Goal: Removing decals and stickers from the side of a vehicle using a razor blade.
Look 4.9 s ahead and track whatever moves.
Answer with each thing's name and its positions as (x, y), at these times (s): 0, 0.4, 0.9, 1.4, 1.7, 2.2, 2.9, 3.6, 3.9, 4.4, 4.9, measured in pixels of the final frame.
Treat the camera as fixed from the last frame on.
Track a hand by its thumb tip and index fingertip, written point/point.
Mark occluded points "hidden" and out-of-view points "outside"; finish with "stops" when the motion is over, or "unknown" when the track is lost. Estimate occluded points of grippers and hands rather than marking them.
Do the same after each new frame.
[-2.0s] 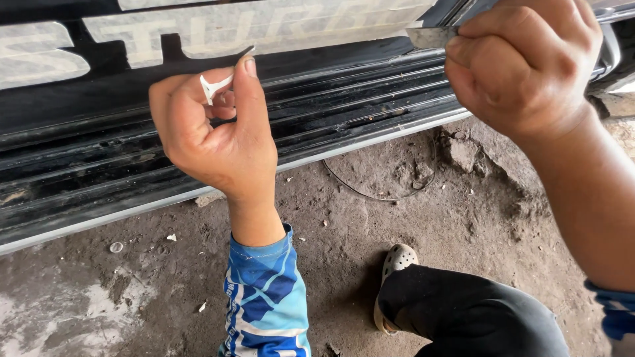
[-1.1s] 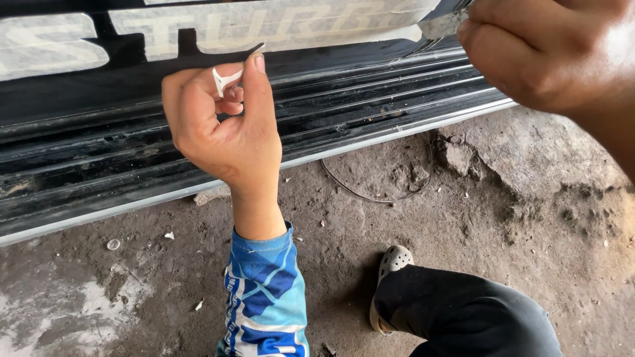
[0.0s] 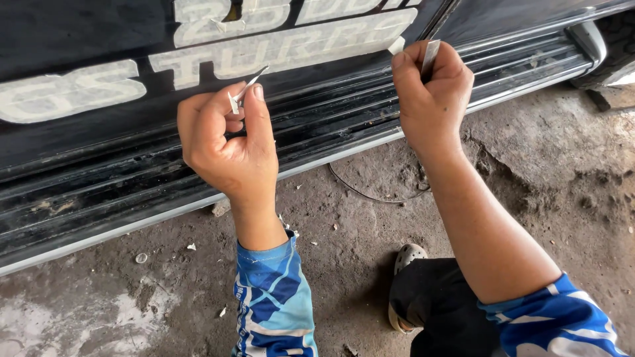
metal razor blade: (430, 58) (413, 88) (407, 150) (400, 165) (396, 174) (389, 189) (415, 164) (440, 139) (386, 172) (419, 159) (401, 173)
long strip of masking tape: (342, 57) (375, 53) (339, 89) (302, 130) (307, 141) (302, 124) (346, 176) (343, 166) (342, 162) (341, 156) (338, 161)
short scrap of masking tape: (237, 99) (236, 99) (237, 98) (235, 96) (236, 97) (213, 104) (314, 146) (329, 136) hidden hidden hidden
left hand: (255, 86)/(246, 87) (255, 86)/(247, 88) (255, 85)/(246, 85) (249, 87)/(244, 84) (245, 88)/(244, 86) (232, 95)/(235, 95) (332, 160)/(333, 163) (339, 138)/(346, 140) (340, 148)/(345, 177) (279, 104)/(267, 95) (274, 76)/(263, 68)
right hand: (400, 55)/(400, 63) (389, 81)/(393, 92) (370, 136)/(383, 144) (359, 200)/(375, 199) (367, 207)/(381, 202) (348, 185)/(358, 180) (386, 143)/(412, 113) (406, 127)/(392, 107) (346, 172)/(346, 160) (382, 137)/(377, 128) (370, 149)/(365, 139)

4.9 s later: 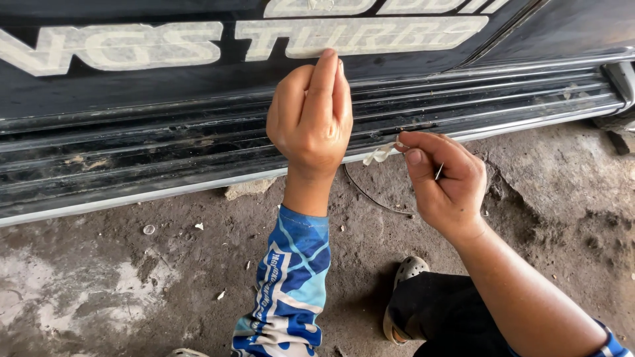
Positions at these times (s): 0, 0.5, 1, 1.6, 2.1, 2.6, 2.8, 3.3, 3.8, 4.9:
metal razor blade: (439, 173) (434, 178) (424, 178) (368, 159) (291, 172) (292, 161) (298, 146) (282, 143) (328, 53) (271, 56)
long strip of masking tape: (383, 152) (377, 158) (373, 162) (326, 145) (281, 185) (259, 181) (246, 187) (248, 186) (218, 119) hidden
left hand: (336, 60)/(331, 50) (318, 56)/(318, 60) (299, 65)/(293, 110) (317, 161)/(317, 165) (280, 193)/(282, 182) (248, 179)/(259, 184) (220, 172)/(239, 192) (253, 192)/(255, 188) (243, 87)/(235, 120) (261, 69)/(256, 25)
right hand: (411, 146)/(407, 135) (405, 151)/(401, 140) (394, 162)/(395, 146) (345, 175)/(345, 135) (285, 181)/(290, 172) (274, 177)/(283, 179) (285, 168)/(295, 152) (290, 154)/(291, 141) (325, 68)/(331, 60) (280, 77)/(280, 62)

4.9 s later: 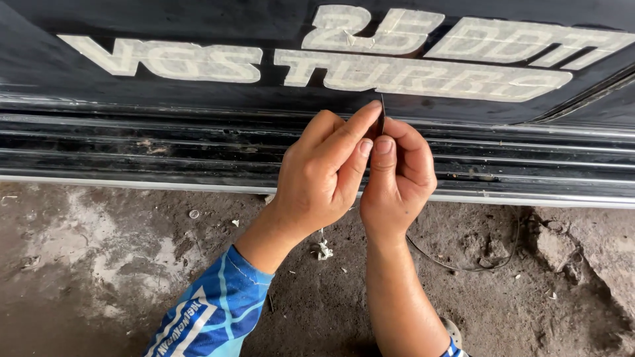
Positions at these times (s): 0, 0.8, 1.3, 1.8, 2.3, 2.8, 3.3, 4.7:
metal razor blade: (380, 119) (378, 116) (380, 114) (380, 115) (390, 109) (396, 128) (437, 152) (362, 160)
left hand: (368, 140)/(374, 103) (373, 139)/(376, 99) (376, 139)/(380, 98) (377, 141)/(378, 100) (383, 142)/(383, 99) (394, 144)/(399, 113) (399, 157)/(370, 160) (304, 117)/(299, 100)
right hand: (383, 139)/(386, 124) (380, 135)/(383, 122) (380, 132)/(381, 124) (380, 136)/(380, 125) (396, 125)/(397, 118) (402, 134)/(404, 129) (453, 155)/(444, 153) (380, 144)/(389, 101)

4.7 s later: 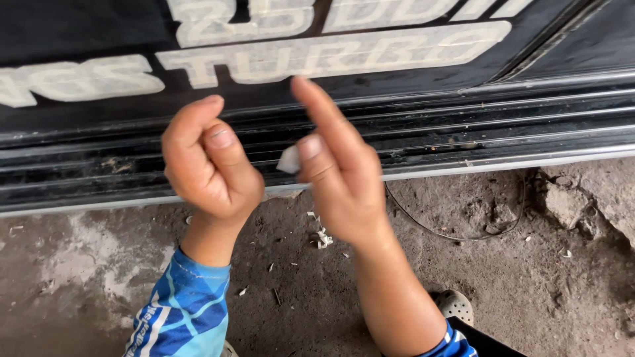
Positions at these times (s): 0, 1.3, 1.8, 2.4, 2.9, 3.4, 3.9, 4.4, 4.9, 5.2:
metal razor blade: (291, 159) (422, 146) (400, 100) (321, 108) (315, 110) (314, 109) (316, 118) (324, 108) (324, 104) (328, 105)
left hand: (211, 126)/(205, 108) (328, 130)/(304, 86) (300, 133)/(280, 91) (300, 141)/(299, 103) (293, 139)/(299, 104) (292, 137)/(297, 104) (300, 148)/(302, 105) (319, 153)/(303, 103) (327, 161)/(307, 103) (331, 162)/(311, 102)
right hand: (304, 138)/(309, 88) (448, 123)/(453, 78) (388, 128)/(414, 116) (315, 133)/(329, 131) (306, 132)/(317, 131) (304, 131)/(313, 129) (314, 142)/(322, 138) (334, 126)/(337, 125) (334, 123)/(339, 123) (341, 123)/(344, 122)

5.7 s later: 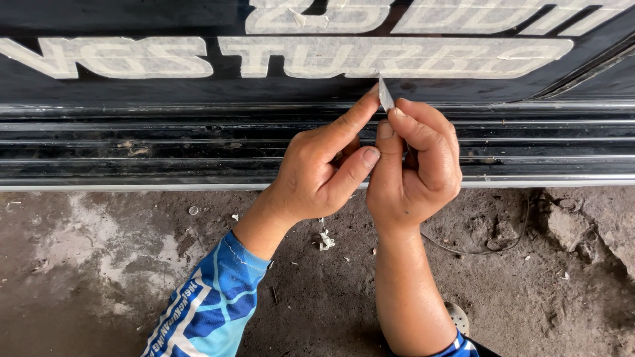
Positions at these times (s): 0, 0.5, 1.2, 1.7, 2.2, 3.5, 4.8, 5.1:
metal razor blade: (385, 96) (380, 100) (386, 94) (379, 112) (440, 124) (483, 118) (473, 121) (470, 122)
left hand: (374, 152)/(368, 92) (370, 152)/(365, 92) (383, 142)/(363, 81) (370, 153)/(359, 91) (356, 119)/(353, 123) (396, 132)/(425, 83) (383, 148)/(407, 88) (366, 141)/(390, 80)
right hand: (388, 118)/(395, 118) (377, 125)/(386, 119) (390, 112)/(397, 105) (386, 125)/(396, 121) (441, 140)/(452, 139) (482, 140)/(490, 139) (473, 140)/(483, 140) (471, 141)/(479, 141)

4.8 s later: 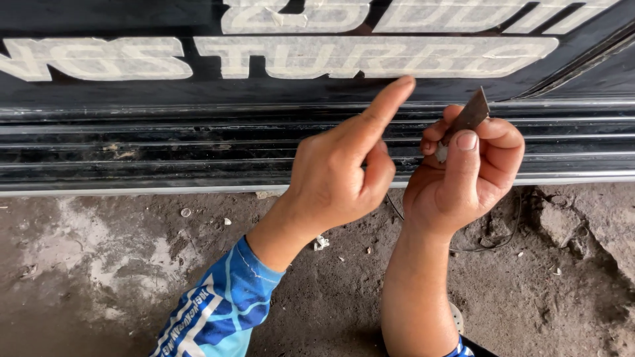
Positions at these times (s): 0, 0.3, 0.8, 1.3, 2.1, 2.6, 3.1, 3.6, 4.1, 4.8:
metal razor blade: (468, 116) (466, 116) (467, 114) (484, 116) (475, 107) (436, 100) (434, 98) (434, 95) (425, 95) (438, 107)
left hand: (377, 144)/(401, 82) (360, 138)/(382, 74) (356, 139)/(380, 74) (395, 141)/(430, 73) (405, 147)/(456, 73) (400, 140)/(443, 91) (398, 137)/(439, 93) (399, 132)/(437, 90) (390, 133)/(430, 90) (402, 147)/(449, 98)
right hand: (468, 135)/(479, 135) (466, 136)/(474, 136) (467, 135)/(475, 135) (484, 137)/(491, 136) (470, 132)/(477, 128) (420, 131)/(433, 107) (416, 130)/(426, 108) (413, 125)/(419, 109) (406, 126)/(413, 105) (428, 130)/(441, 111)

